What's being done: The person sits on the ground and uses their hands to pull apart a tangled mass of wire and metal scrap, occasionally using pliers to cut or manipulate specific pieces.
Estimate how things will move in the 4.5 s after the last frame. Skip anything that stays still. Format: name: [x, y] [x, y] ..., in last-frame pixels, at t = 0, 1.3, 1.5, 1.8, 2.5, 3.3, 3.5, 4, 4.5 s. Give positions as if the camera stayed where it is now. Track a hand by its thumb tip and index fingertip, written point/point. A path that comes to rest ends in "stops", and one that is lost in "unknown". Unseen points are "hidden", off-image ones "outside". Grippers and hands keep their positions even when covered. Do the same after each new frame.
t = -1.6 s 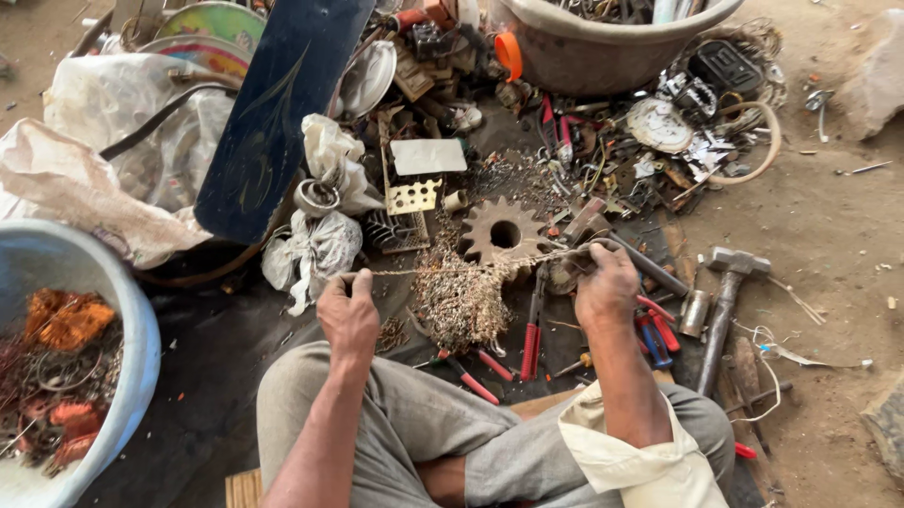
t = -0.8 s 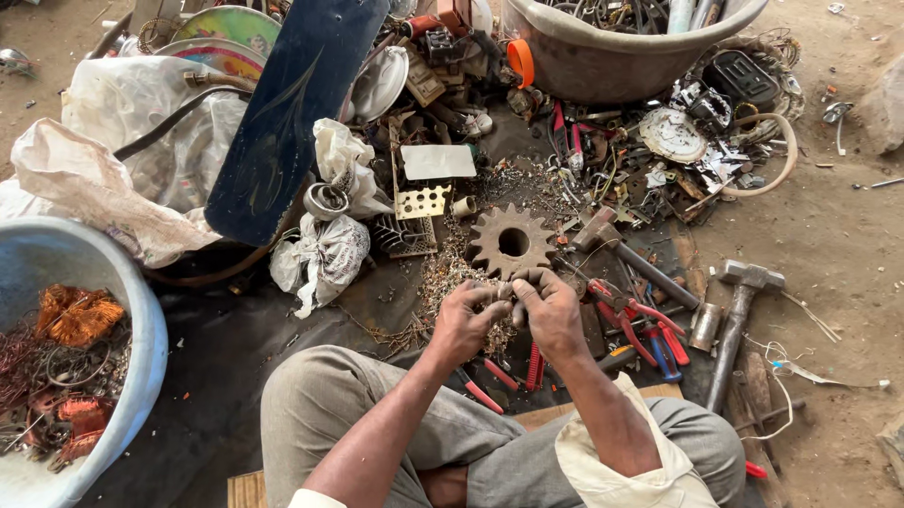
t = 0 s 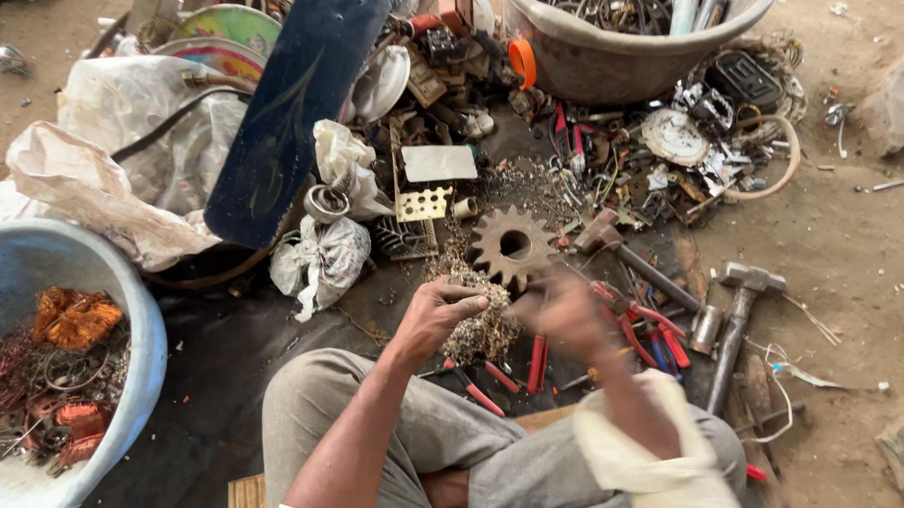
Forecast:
tangled mass of silvery wire scrap: [477, 319] [479, 320] [476, 309] [477, 294] [480, 300] [462, 292] [464, 299] [456, 304] [452, 311]
left hand: [484, 302]/[484, 296] [405, 286]/[402, 279] [379, 283]/[385, 282] [309, 268]/[323, 273] [371, 292]/[373, 294] [368, 277]/[373, 274] [372, 270]/[382, 272] [415, 274]/[417, 292] [411, 286]/[399, 299]
right hand: [504, 311]/[516, 270] [553, 242]/[552, 235] [546, 232]/[543, 223] [547, 245]/[539, 245] [585, 246]/[588, 247] [436, 302]/[432, 295] [466, 326]/[457, 316] [479, 315]/[474, 316] [460, 305]/[460, 299]

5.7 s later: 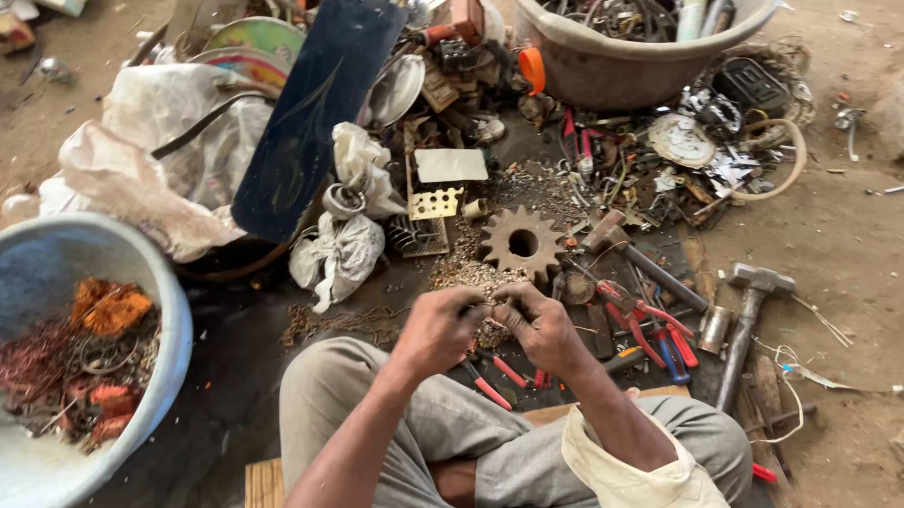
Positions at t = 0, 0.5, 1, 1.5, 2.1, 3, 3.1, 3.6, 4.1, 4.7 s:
tangled mass of silvery wire scrap: [487, 296] [482, 304] [492, 293] [476, 307] [473, 300] [483, 309] [493, 308] [488, 311] [482, 317] [480, 303]
left hand: [487, 308]/[485, 301] [441, 289]/[443, 284] [394, 251]/[397, 241] [385, 261]/[380, 251] [219, 267]/[222, 263] [458, 296]/[459, 293] [475, 295]/[477, 291] [482, 281]/[468, 289] [496, 260]/[503, 268] [398, 176]/[406, 189]
right hand: [498, 311]/[496, 304] [508, 290]/[505, 287] [544, 271]/[536, 270] [510, 288]/[511, 284] [505, 309]/[495, 292] [507, 294]/[507, 285] [520, 289]/[518, 286] [560, 261]/[564, 261] [490, 300]/[497, 267] [522, 292]/[521, 282]

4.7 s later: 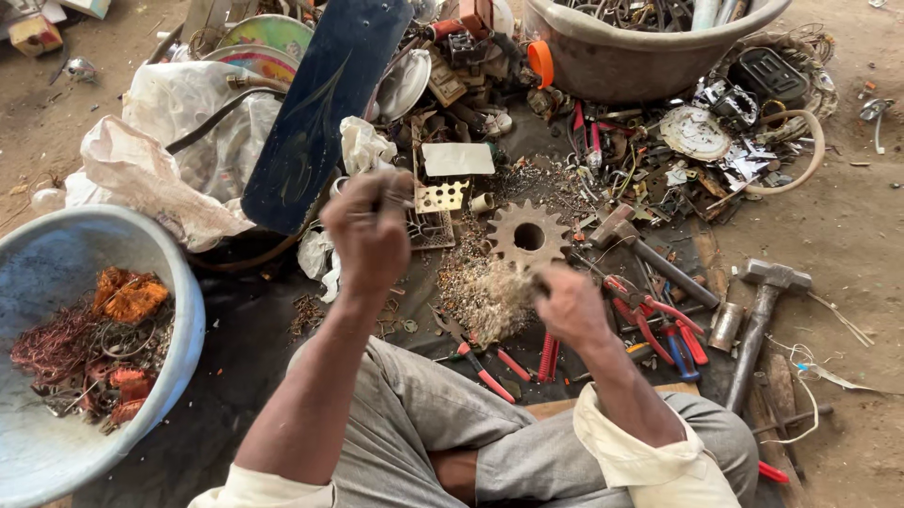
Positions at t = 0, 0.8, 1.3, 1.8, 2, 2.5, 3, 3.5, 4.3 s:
left hand: [403, 169]/[411, 182] [455, 192]/[456, 217] [490, 178]/[489, 189] [424, 212]/[433, 218] [285, 162]/[300, 175] [480, 275]/[479, 270] [482, 279]/[467, 302] [460, 262]/[450, 282] [356, 194]/[384, 198]
right hand: [531, 287]/[531, 277] [550, 284]/[541, 277] [510, 286]/[510, 262] [461, 302]/[452, 280] [482, 292]/[478, 288] [497, 307]/[490, 291] [516, 278]/[508, 264] [527, 274]/[522, 270] [548, 292]/[544, 282]

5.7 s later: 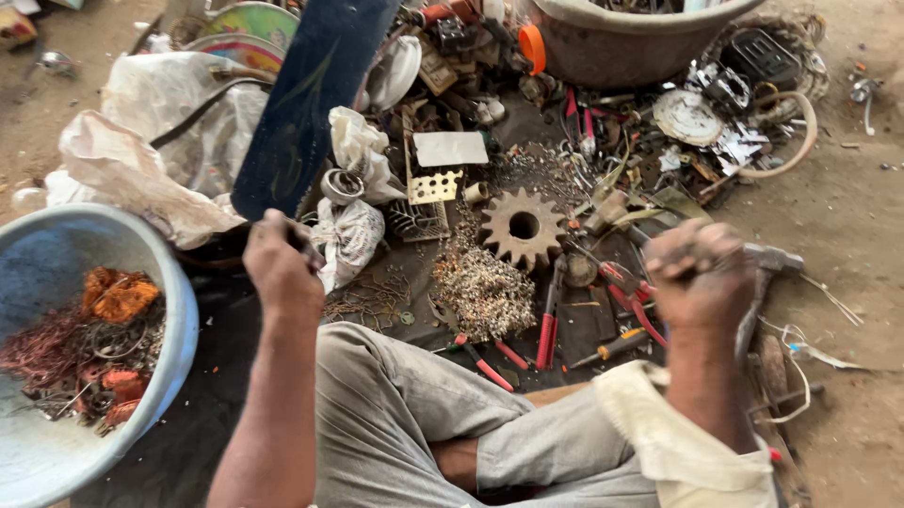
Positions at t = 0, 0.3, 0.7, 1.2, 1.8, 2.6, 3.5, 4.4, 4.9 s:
bunch of crinkled copper wire strands: [366, 301] [366, 301] [366, 301] [351, 313] [372, 265] [507, 299] [458, 341] [476, 315] [465, 318]
left hand: [271, 213]/[287, 227] [364, 243]/[375, 254] [312, 251]/[321, 257] [263, 264]/[278, 269] [393, 250]/[405, 252] [487, 307]/[490, 305] [423, 291]/[475, 287] [467, 310]/[476, 302] [465, 308]/[469, 305]
right hand: [681, 244]/[690, 269] [762, 311]/[787, 316] [473, 338]/[471, 320] [387, 310]/[391, 309] [405, 222]/[399, 216] [498, 278]/[467, 271] [481, 328]/[476, 311] [513, 304]/[492, 311] [487, 322]/[481, 308]

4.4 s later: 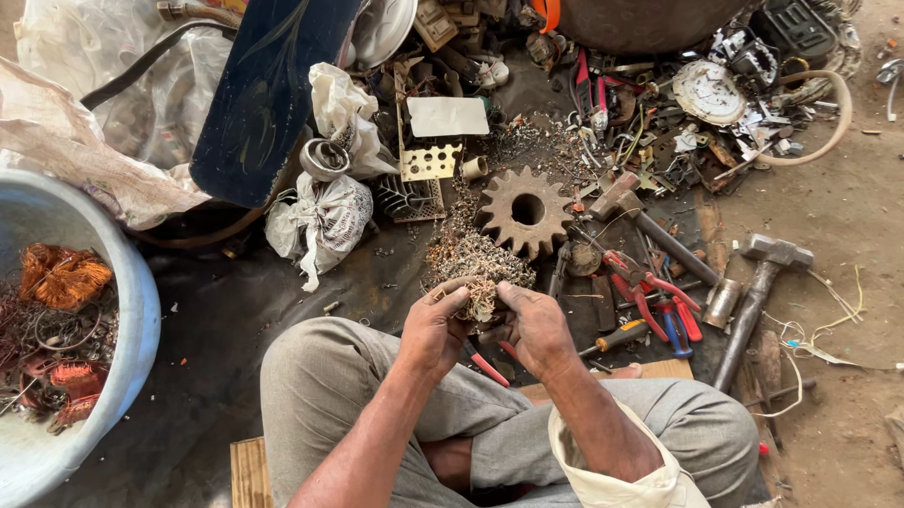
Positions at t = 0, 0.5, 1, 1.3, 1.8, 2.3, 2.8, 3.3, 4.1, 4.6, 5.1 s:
bunch of crinkled copper wire strands: [477, 303] [467, 308] [456, 314] [468, 317] [474, 323] [479, 317] [478, 317] [487, 317] [454, 316] stops
small round metal piece: [482, 312] [487, 306] [492, 300] [495, 296] [496, 299] [496, 299] [494, 298] [500, 303] [479, 305] [464, 307] [468, 300]
left hand: [460, 289]/[469, 280] [458, 287]/[462, 282] [446, 279]/[446, 286] [461, 294]/[467, 281] [483, 311]/[489, 312] [482, 313]/[482, 309] [480, 313]/[483, 306] [499, 326]/[497, 328] [410, 275]/[459, 282] [436, 282]/[467, 290] [452, 297]/[466, 284]
right hand: [510, 284]/[486, 289] [483, 304]/[476, 287] [470, 314]/[471, 303] [508, 286]/[499, 294] [506, 285]/[497, 293] [506, 283]/[496, 285] [503, 287]/[495, 284] [504, 291]/[499, 294] [521, 294]/[480, 291] [481, 348]/[471, 344] [499, 317]/[489, 311]

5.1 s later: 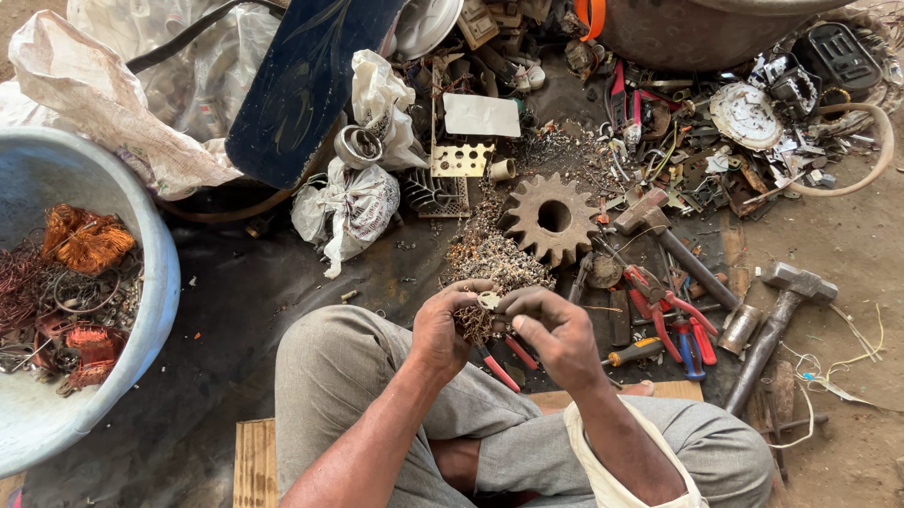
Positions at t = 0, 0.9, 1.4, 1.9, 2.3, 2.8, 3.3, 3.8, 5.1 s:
bunch of crinkled copper wire strands: [475, 322] [490, 320] [468, 315] [445, 311] [441, 317] [513, 308] [500, 332] [502, 328] [499, 323]
small round metal piece: [489, 301] [500, 298] hidden hidden hidden [587, 284] [510, 312] [517, 310] [529, 300]
left hand: [472, 296]/[487, 284] [486, 293]/[492, 296] [461, 285]/[471, 288] [437, 284]/[446, 288] [436, 286]/[444, 290] [516, 295]/[520, 299] [494, 294]/[506, 317] [502, 308]/[510, 308] [480, 296]/[507, 292]
right hand: [519, 321]/[510, 313] [504, 302]/[503, 286] [750, 233]/[753, 229] [851, 240]/[851, 252] [803, 249]/[809, 253] [596, 284]/[588, 275] [522, 321]/[519, 310] [522, 313]/[520, 307] [536, 305]/[534, 291]

